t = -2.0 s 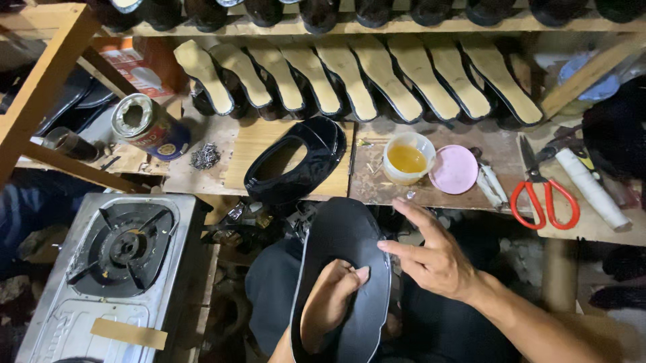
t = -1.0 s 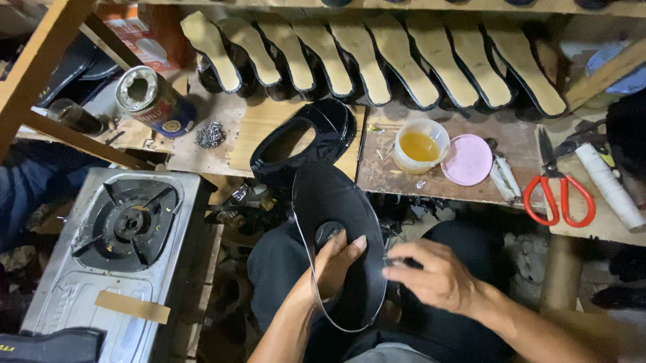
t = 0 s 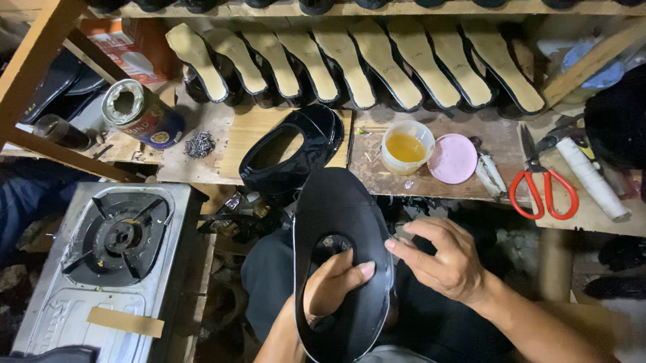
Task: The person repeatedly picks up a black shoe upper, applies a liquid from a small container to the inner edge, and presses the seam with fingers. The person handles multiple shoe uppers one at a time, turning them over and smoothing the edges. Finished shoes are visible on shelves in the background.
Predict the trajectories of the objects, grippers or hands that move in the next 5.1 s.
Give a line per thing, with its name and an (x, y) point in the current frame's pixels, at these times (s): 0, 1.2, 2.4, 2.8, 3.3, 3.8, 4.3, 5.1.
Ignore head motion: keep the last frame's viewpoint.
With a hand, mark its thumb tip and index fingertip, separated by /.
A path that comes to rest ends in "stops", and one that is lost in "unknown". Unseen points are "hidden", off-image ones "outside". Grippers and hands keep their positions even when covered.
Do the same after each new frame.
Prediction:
black shoe upper: (342, 264) (344, 274) outside (532, 312) hidden hidden hidden hidden
left hand: (369, 269)/(369, 278) (382, 264)/(389, 271) (403, 303)/(417, 304) (354, 194)/(351, 194) (327, 189)/(329, 191) (320, 195)/(322, 196) (342, 176)/(346, 179) (239, 192)/(238, 196)
right hand: (402, 250)/(390, 244) (415, 341)/(464, 296) (597, 350)/(619, 302) (515, 320)/(541, 298) (480, 245)/(493, 247) (465, 233)/(475, 232) (446, 285)/(452, 275) (486, 235)/(490, 214)

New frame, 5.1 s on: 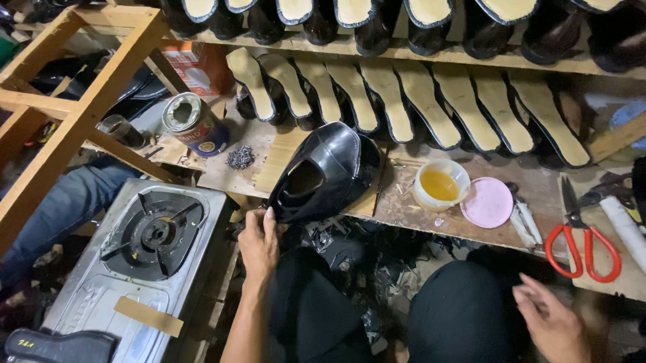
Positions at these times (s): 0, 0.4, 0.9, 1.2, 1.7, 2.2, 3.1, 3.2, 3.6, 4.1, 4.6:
black shoe upper: (323, 173) (327, 173) (322, 178) (302, 198) (202, 189) (370, 292) (319, 310) (337, 308) (368, 320) (375, 328) (366, 319)
left hand: (270, 213)/(268, 216) (294, 218)/(283, 218) (283, 230)/(278, 226) (256, 243)/(251, 237) (232, 265)/(221, 265) (348, 305)/(334, 275) (343, 280)/(338, 287) (347, 279)/(348, 283) (376, 273)/(374, 280) (369, 269)/(374, 258) (352, 252)/(364, 252)
right hand: (516, 292)/(522, 270) (459, 272)/(458, 250) (439, 270)/(435, 250) (445, 272)/(441, 250) (445, 230)/(446, 209) (381, 274)/(388, 222) (437, 225)/(455, 215) (434, 239)/(451, 243) (416, 290)/(392, 274) (417, 288)/(391, 275) (409, 295)/(392, 287)

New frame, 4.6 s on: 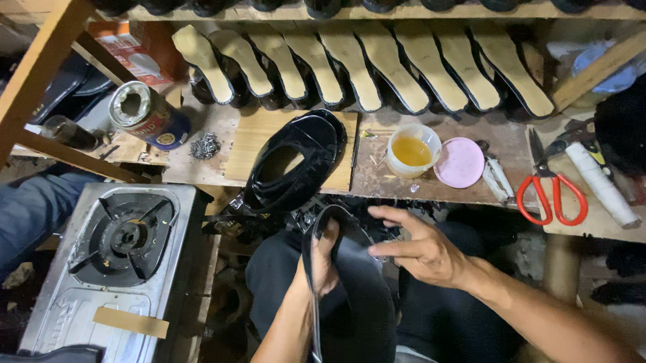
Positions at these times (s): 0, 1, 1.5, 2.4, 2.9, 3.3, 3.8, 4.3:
black shoe upper: (351, 287) (335, 287) (339, 273) (330, 271) (319, 273) (307, 266) (306, 276) (310, 279)
left hand: (330, 224)/(343, 223) (346, 236)/(355, 244) (345, 233)/(342, 258) (354, 243)/(349, 260) (357, 269)/(370, 267) (346, 255)/(356, 264) (335, 235)/(351, 251) (348, 253)/(358, 269)
right hand: (389, 258)/(371, 252) (391, 261)/(376, 255) (385, 252)/(376, 227) (390, 257)/(366, 241) (396, 265)/(381, 250) (398, 276)/(383, 272) (401, 274)/(386, 264) (406, 265)/(392, 262)

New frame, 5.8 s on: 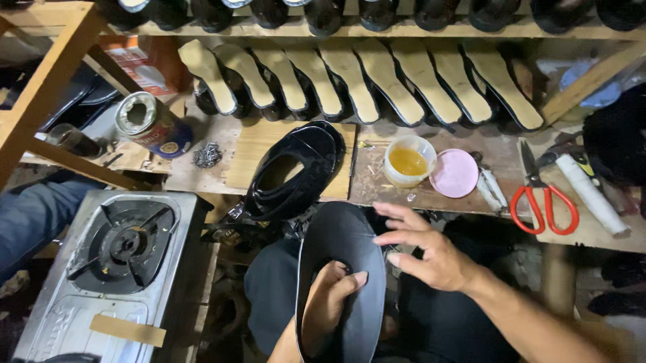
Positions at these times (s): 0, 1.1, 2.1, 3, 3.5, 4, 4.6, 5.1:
black shoe upper: (341, 282) (350, 282) (344, 271) (347, 257) (311, 268) (425, 266) (555, 325) (519, 315)
left hand: (362, 275)/(357, 297) (366, 269)/(368, 284) (367, 261)/(368, 263) (360, 248)/(369, 245) (337, 243)/(345, 244) (391, 305)/(393, 291) (350, 213)/(351, 209) (343, 215)/(343, 209)
right hand: (394, 262)/(379, 248) (405, 194)/(414, 173) (390, 282)/(383, 255) (394, 330)/(392, 322) (380, 329)/(404, 262) (504, 301)/(539, 258) (594, 343)/outside (545, 305)/(562, 311)

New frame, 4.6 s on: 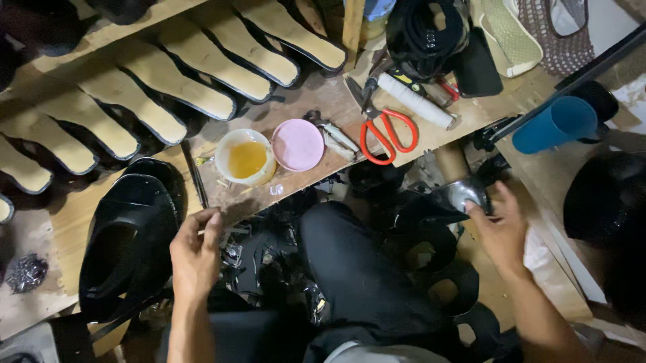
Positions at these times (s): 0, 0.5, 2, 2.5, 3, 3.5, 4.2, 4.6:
black shoe upper: (439, 205) (421, 208) hidden hidden hidden hidden hidden hidden
black shoe upper: (129, 247) (129, 247) (130, 214) (213, 323) (266, 291) (264, 283) (258, 303) (241, 301)
left hand: (217, 220)/(220, 214) (217, 224)/(216, 218) (115, 281)/(114, 272) (195, 293)/(200, 299) (241, 291)/(246, 284) (248, 259)/(257, 260) (235, 266)/(234, 249) (205, 260)/(197, 241)
right hand: (466, 203)/(498, 179) (433, 190)/(449, 185) (382, 175)/(383, 166) (276, 169)/(270, 147) (258, 172)/(256, 145) (276, 263)/(246, 259) (282, 262)/(253, 272) (273, 268)/(246, 256)

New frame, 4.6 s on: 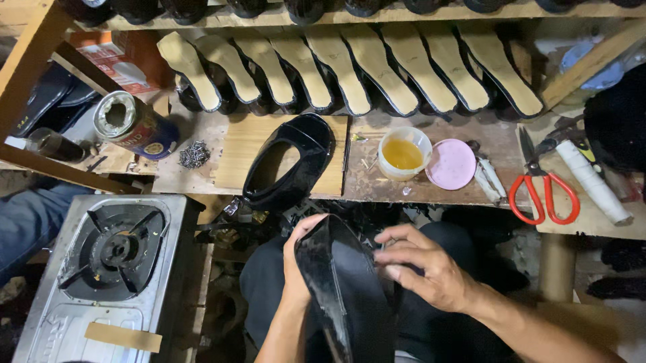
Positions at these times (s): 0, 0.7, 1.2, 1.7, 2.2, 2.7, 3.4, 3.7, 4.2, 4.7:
black shoe upper: (345, 290) (333, 284) (347, 289) (342, 283) (326, 280) (311, 263) (302, 294) (307, 287) (300, 291) (311, 298)
left hand: (330, 238)/(329, 218) (330, 241)/(335, 239) (344, 238)/(350, 235) (355, 265)/(372, 264) (345, 264)/(357, 268) (332, 242)/(341, 243) (340, 275)/(347, 289) (343, 281)/(353, 285) (339, 262)/(348, 274) (352, 292)/(367, 281)
right hand: (389, 279)/(375, 256) (393, 182)/(399, 153) (388, 265)/(365, 255) (382, 264)/(371, 238) (389, 279)/(376, 276) (391, 284)/(376, 282) (404, 186)/(415, 167) (398, 246)/(378, 237) (391, 270)/(371, 260) (394, 267)/(380, 270)

